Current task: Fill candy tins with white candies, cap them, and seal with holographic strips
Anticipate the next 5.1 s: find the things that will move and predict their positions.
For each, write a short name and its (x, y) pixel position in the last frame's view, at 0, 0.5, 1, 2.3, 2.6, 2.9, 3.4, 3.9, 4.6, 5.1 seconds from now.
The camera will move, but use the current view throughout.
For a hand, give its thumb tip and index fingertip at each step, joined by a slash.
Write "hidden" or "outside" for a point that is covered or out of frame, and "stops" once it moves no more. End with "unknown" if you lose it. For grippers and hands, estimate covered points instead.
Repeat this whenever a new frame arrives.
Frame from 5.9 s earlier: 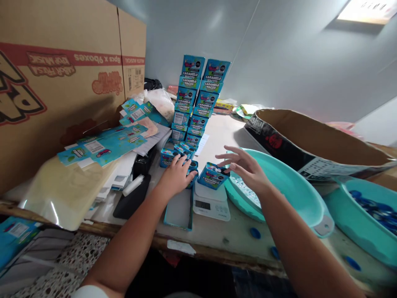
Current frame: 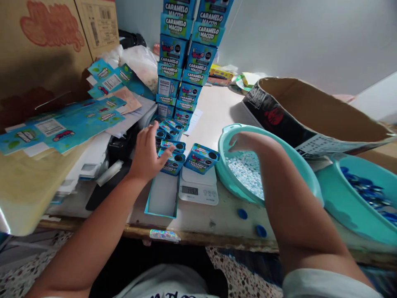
pinch of white candies: hidden hidden hidden hidden hidden (243, 178) (213, 148) (208, 150) (213, 146) (239, 144)
left hand: (173, 148)/(159, 122) (166, 144)/(158, 124) (164, 144)/(158, 124) (167, 147)/(156, 121) (167, 146)/(158, 125) (165, 145)/(160, 130) (165, 145)/(162, 132) (166, 145)/(164, 135) stops
right hand: (229, 150)/(229, 149) (217, 164)/(217, 163) (215, 167)/(217, 164) (226, 151)/(227, 148) (238, 183)/(233, 169) (241, 184)/(241, 185) (213, 150)/(212, 151) (206, 154)/(206, 154) (208, 150)/(211, 148) (238, 146)/(239, 148)

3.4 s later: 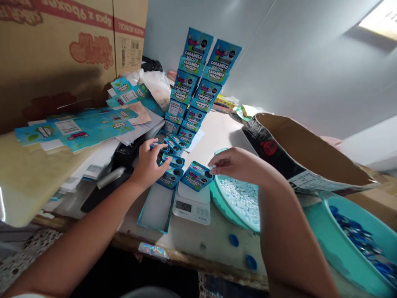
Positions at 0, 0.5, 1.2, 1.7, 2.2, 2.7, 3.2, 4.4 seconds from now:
pinch of white candies: (212, 169) (207, 170) (212, 167) (235, 168) (234, 170) (222, 159) (215, 171) hidden
left hand: (168, 158)/(167, 147) (169, 159)/(168, 149) (168, 159)/(169, 151) (168, 159)/(169, 151) (168, 159)/(169, 153) stops
right hand: (212, 171)/(210, 171) (205, 173)/(204, 173) (206, 170)/(210, 168) (234, 170)/(235, 172) (234, 171)/(233, 175) (220, 160)/(220, 160) (212, 173)/(210, 171) (204, 164)/(202, 157)

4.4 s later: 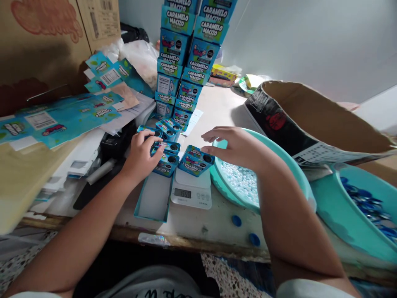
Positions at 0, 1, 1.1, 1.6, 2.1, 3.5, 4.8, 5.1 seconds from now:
small blue candy tin: (196, 161) (158, 168) (154, 170) (161, 165) stops
small blue candy tin: hidden hidden hidden hidden hidden (194, 160) (195, 160) (231, 146)
left hand: (162, 146)/(162, 142) (144, 127)/(149, 134) (147, 130)/(151, 134) (144, 145)/(152, 128) (173, 114)/(182, 95) (137, 145)/(139, 137) (190, 161)/(195, 150) (227, 143)/(238, 137)
right hand: (201, 147)/(198, 140) (158, 171)/(157, 158) (154, 170)/(152, 159) (168, 175)/(167, 166) (242, 190)/(238, 168) (251, 163)/(249, 169) (233, 158)/(226, 158) (248, 140)/(235, 137)

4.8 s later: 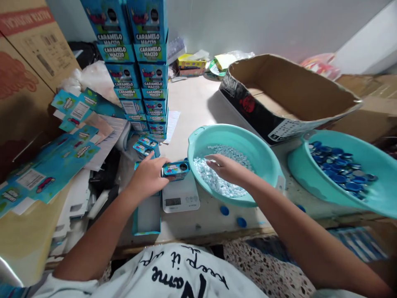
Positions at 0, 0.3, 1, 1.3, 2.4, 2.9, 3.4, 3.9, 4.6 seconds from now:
small blue candy tin: (176, 171) (198, 154) (210, 156) (196, 146) (176, 165) stops
left hand: (169, 175)/(171, 164) (191, 157)/(199, 149) (202, 156)/(214, 153) (194, 150)/(199, 139) (132, 156)/(132, 141) (135, 160)/(132, 141) (137, 161)/(128, 146) (137, 162)/(134, 152) (138, 164)/(137, 153)
right hand: (207, 160)/(204, 158) (215, 141)/(202, 142) (222, 143)/(207, 140) (226, 141)/(211, 142) (197, 167)/(197, 165) (197, 168)/(197, 166) (205, 173)/(199, 169) (204, 174)/(200, 166) (205, 177)/(204, 174)

